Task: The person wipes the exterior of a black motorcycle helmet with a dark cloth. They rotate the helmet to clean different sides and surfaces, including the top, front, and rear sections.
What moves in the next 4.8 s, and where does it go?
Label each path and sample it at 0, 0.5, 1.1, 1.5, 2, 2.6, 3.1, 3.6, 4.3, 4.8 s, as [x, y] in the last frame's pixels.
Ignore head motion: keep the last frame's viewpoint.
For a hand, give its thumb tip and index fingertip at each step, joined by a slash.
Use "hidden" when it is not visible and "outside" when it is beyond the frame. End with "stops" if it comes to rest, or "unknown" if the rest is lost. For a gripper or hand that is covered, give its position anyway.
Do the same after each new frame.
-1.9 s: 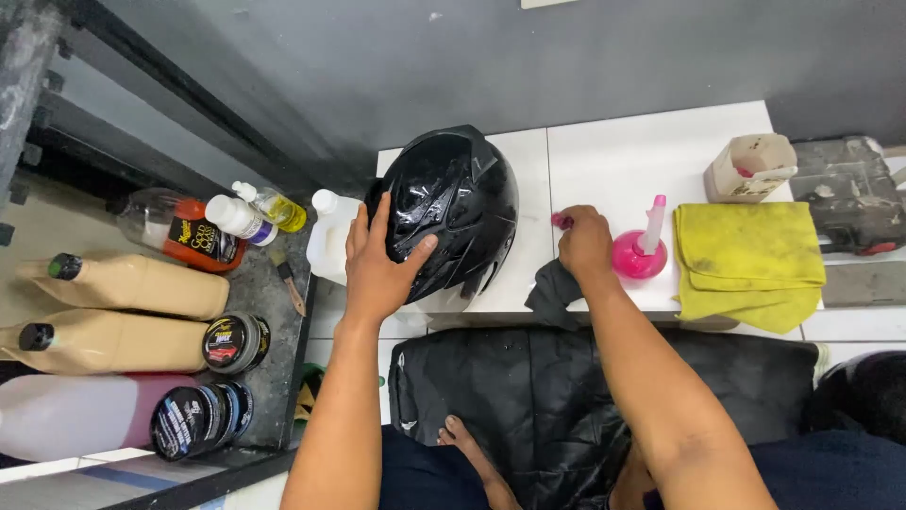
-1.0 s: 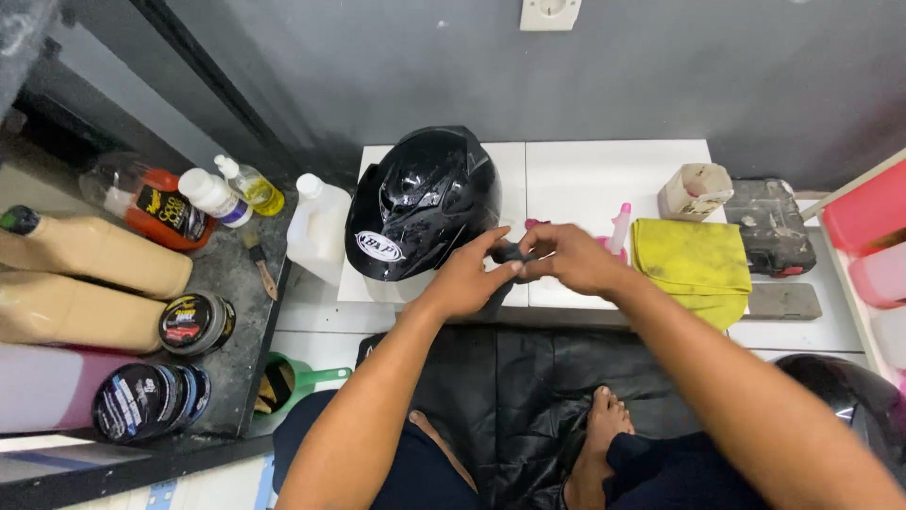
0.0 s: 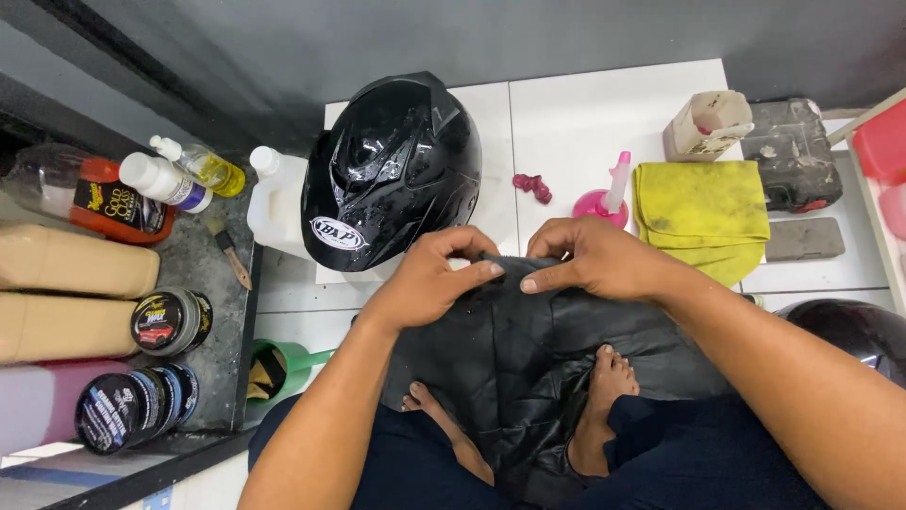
dark grey wiping cloth: [512, 293] [518, 263] [523, 282] [535, 285] [520, 237] [509, 259] [513, 270] [527, 255] [504, 263] [494, 273]
left hand: [498, 262]/[502, 258] [517, 256]/[514, 240] [495, 295]/[487, 257] [457, 292]/[452, 279] [435, 214]/[440, 215] [496, 227]/[506, 224] [489, 236]/[510, 217] [458, 211]/[488, 209] [482, 227]/[411, 173] [441, 252]/[436, 267]
right hand: [526, 290]/[530, 273] [518, 303]/[527, 267] [549, 267]/[560, 239] [604, 277]/[570, 222] [625, 186]/[615, 167] [514, 261]/[507, 220] [552, 274]/[516, 204] [555, 216]/[545, 215] [542, 272]/[531, 227] [528, 235]/[489, 218]

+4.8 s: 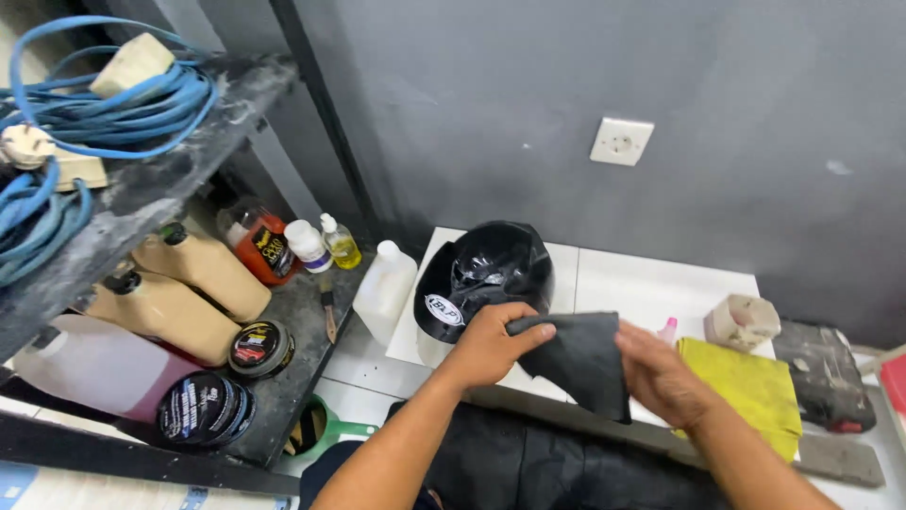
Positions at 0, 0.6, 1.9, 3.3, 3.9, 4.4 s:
black motorcycle helmet with white oval logo: [486, 276] [497, 281] [494, 285] [506, 283] stops
dark grey wiping cloth: [580, 357] [598, 283] [517, 240] [572, 278] [524, 271] [519, 254]
left hand: [551, 328]/[542, 339] [447, 256]/[444, 292] [448, 268]/[462, 281] [462, 284]/[481, 301] stops
right hand: [611, 337]/[579, 322] [602, 264]/[612, 266] [511, 264]/[504, 244] [573, 288]/[579, 266] [513, 311]/[505, 280] [504, 279]/[498, 256]

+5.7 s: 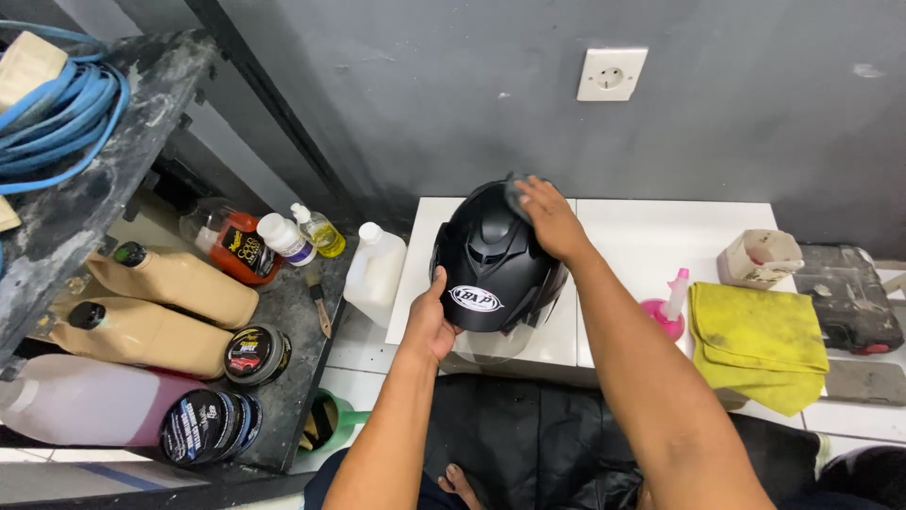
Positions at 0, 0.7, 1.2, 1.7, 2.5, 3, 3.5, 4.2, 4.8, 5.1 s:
black motorcycle helmet with white oval logo: [495, 258] [501, 256] [497, 255] [497, 255] [501, 254] [495, 254] [504, 253] [505, 277] stops
dark grey wiping cloth: [517, 198] [546, 254] [545, 244] [533, 249] [555, 293] [551, 236] [584, 292] [550, 230] [595, 259] [578, 304]
left hand: [443, 262]/[461, 279] [442, 263]/[462, 279] [441, 260]/[461, 275] [439, 260]/[458, 274] [440, 254]/[460, 271] [441, 258]/[457, 271] [476, 269]/[478, 281] [461, 265]/[446, 279] stops
right hand: [527, 195]/[516, 184] [551, 264]/[541, 253] [561, 245]/[552, 234] [548, 249]/[537, 231] [573, 277]/[556, 281] [517, 260]/[519, 228] [605, 284]/[593, 272] [524, 247]/[524, 219] [596, 275]/[597, 255] [571, 314]/[594, 295]

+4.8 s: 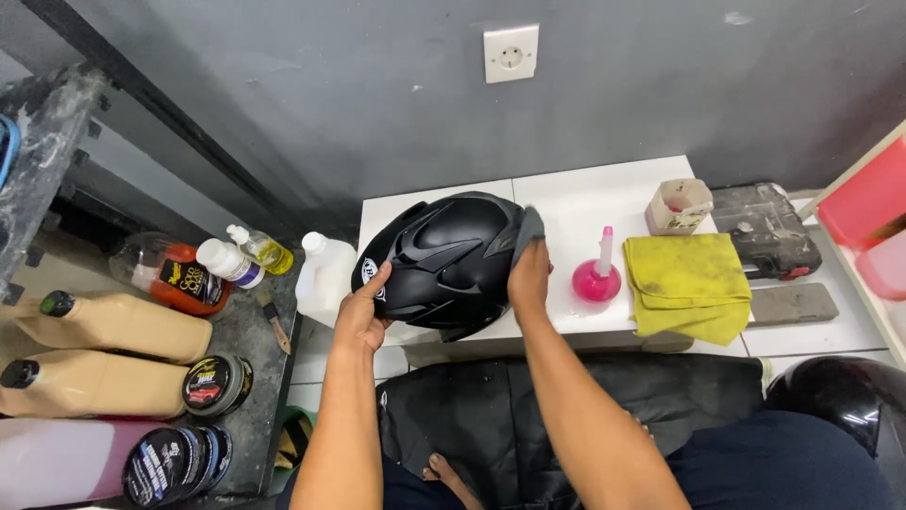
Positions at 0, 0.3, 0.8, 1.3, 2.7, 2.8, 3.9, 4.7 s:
dark grey wiping cloth: [528, 232] [514, 277] [526, 230] [474, 271] [507, 255] [520, 259] [513, 280] [449, 209]
left hand: [394, 257]/[384, 276] [393, 264]/[388, 278] [396, 262]/[390, 276] [398, 262]/[381, 286] [372, 252]/[360, 272] [406, 257]/[381, 267] [409, 253]/[377, 250] [420, 258]/[386, 248]
right hand: [530, 247]/[531, 228] [506, 287]/[528, 266] [534, 242]/[535, 222] [463, 273]/[475, 239] [504, 259]/[522, 245] [519, 258]/[537, 248] [528, 272]/[534, 268] [446, 234]/[436, 207]

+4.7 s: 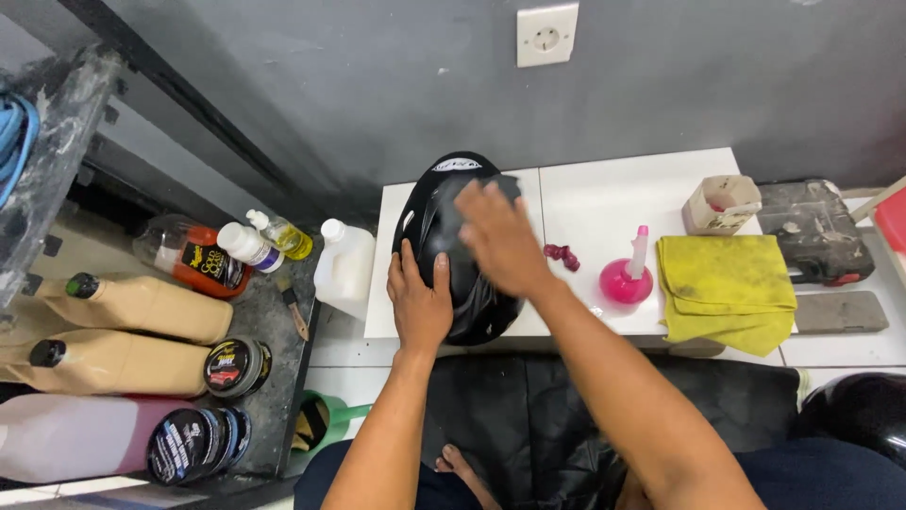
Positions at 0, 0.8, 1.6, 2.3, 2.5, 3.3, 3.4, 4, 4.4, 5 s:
dark grey wiping cloth: [471, 203] [461, 180] [511, 233] [501, 255] [502, 283] [495, 292] [515, 281] [527, 247] [497, 304] [496, 242]
right hand: [467, 230]/[458, 200] [450, 186]/[443, 170] [473, 250]/[487, 218] [483, 253]/[487, 228] [492, 298]/[500, 267] [494, 305]/[512, 270] [507, 288]/[524, 260] [530, 229]/[525, 215] [516, 304]/[523, 296] [492, 260]/[495, 230]

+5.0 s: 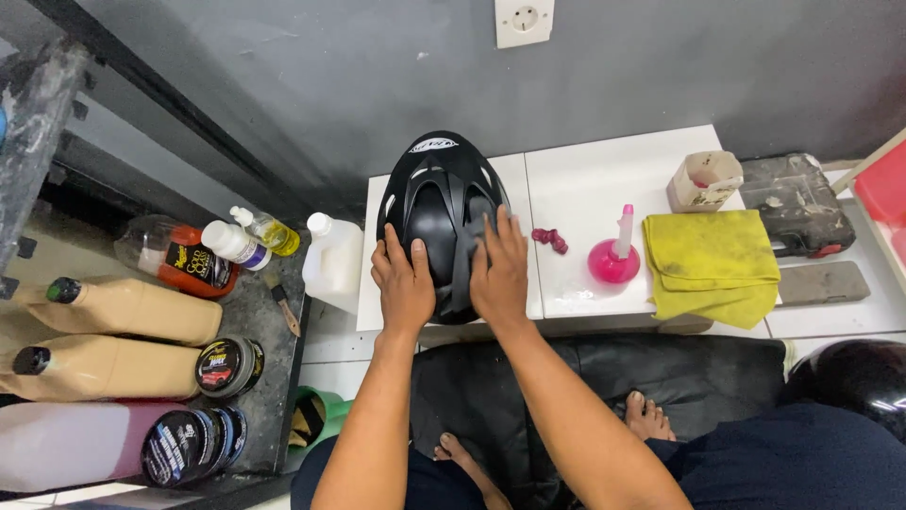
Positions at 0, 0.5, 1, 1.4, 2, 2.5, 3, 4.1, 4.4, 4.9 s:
black motorcycle helmet with white oval logo: [443, 225] [443, 224] [449, 222] [449, 223] [454, 223] [429, 244] [433, 243] [440, 242] [437, 243] [430, 240]
dark grey wiping cloth: [483, 227] [484, 235] [466, 261] [495, 236] [496, 229] [432, 235] [454, 266] [509, 247] [475, 207] [508, 273]
left hand: [415, 242]/[387, 229] [425, 238]/[388, 230] [406, 244]/[389, 233] [432, 256]/[408, 255] [407, 177]/[385, 203] [396, 246]/[363, 277] [413, 242]/[381, 283] [422, 252]/[385, 285] [426, 248]/[386, 281] [404, 243]/[363, 266]
right hand: [480, 244]/[481, 214] [466, 240]/[477, 207] [432, 285]/[425, 255] [472, 248]/[474, 217] [483, 247]/[485, 214] [408, 265]/[398, 235] [440, 287]/[429, 258] [492, 241]/[517, 218] [453, 231]/[451, 198] [524, 255]/[526, 250]

